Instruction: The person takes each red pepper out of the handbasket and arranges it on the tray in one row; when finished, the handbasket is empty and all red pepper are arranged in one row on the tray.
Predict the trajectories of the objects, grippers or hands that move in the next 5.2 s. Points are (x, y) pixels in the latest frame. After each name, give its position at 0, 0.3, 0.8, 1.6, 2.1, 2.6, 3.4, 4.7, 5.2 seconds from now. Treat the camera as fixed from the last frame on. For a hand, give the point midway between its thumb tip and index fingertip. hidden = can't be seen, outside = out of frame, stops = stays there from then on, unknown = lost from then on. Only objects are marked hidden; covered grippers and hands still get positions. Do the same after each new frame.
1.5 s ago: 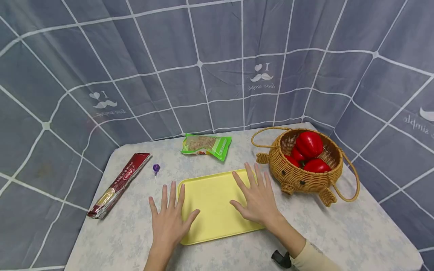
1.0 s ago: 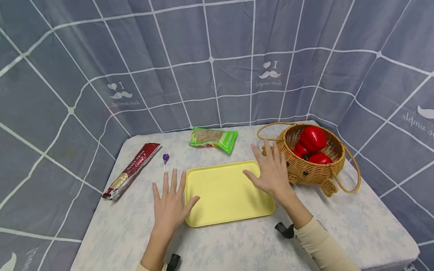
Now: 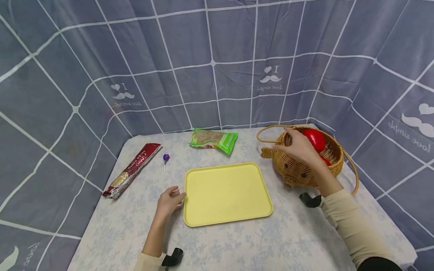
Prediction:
red bell pepper: (315, 139) (312, 142) (314, 142) (314, 142) (306, 135) (285, 130) (245, 138) (198, 166) (192, 168)
left hand: (179, 189) (181, 194) (184, 199) stops
right hand: (276, 136) (303, 129) (312, 137) (310, 141) (302, 134) (285, 127) (247, 136) (199, 166) (196, 170)

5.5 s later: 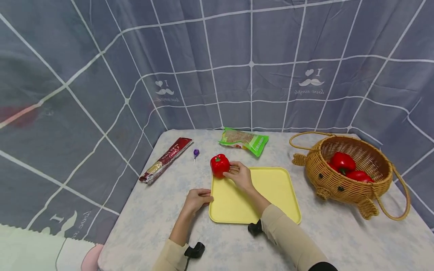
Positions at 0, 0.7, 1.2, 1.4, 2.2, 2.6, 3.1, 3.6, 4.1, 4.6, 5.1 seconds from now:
red bell pepper: (342, 163) (342, 163) (342, 163) (342, 163) (342, 163) (343, 159) (338, 160) (337, 162) (334, 159) (338, 155) (342, 151)
right hand: (224, 169) (225, 171) (235, 169) (251, 161) (318, 145) (330, 152) (338, 162) (335, 166) (335, 158) (340, 152) (346, 147)

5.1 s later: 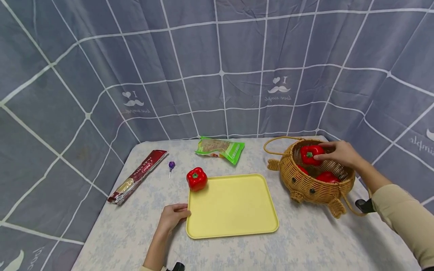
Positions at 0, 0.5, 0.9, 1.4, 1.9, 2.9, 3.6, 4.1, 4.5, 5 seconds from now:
red bell pepper: (312, 155) (314, 148) (308, 147) (296, 143) (273, 143) (232, 165) (221, 176) (218, 179) stops
right hand: (315, 151) (319, 145) (315, 142) (302, 138) (280, 138) (238, 161) (225, 172) (222, 173) stops

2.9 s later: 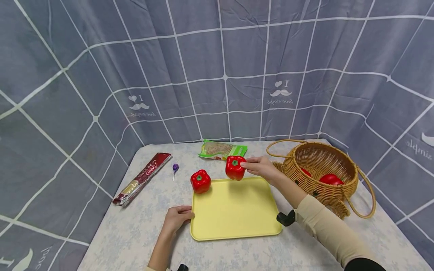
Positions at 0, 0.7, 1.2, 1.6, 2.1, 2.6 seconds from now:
red bell pepper: (235, 167) (224, 179) (221, 181) stops
right hand: (241, 163) (228, 174) (225, 175) (224, 176) (224, 175) (228, 170)

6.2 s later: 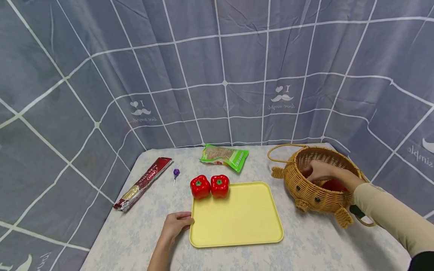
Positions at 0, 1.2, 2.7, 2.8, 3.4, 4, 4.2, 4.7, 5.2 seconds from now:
red bell pepper: (307, 172) (318, 149) (253, 167) (250, 170) (241, 183) stops
right hand: (300, 180) (326, 142) (258, 160) (255, 163) (245, 177) (244, 180) (242, 181) (248, 178) (254, 172)

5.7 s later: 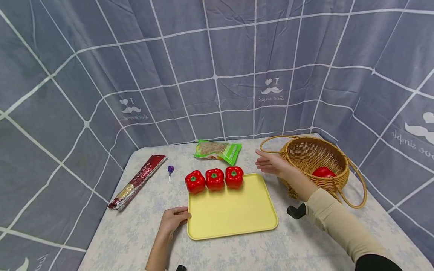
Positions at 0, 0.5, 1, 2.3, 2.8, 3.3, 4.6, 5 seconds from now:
red bell pepper: (323, 172) (323, 172) (323, 172) (323, 172) (321, 172) (319, 171) (306, 151) (305, 147)
right hand: (255, 156) (259, 152) (277, 140) unknown

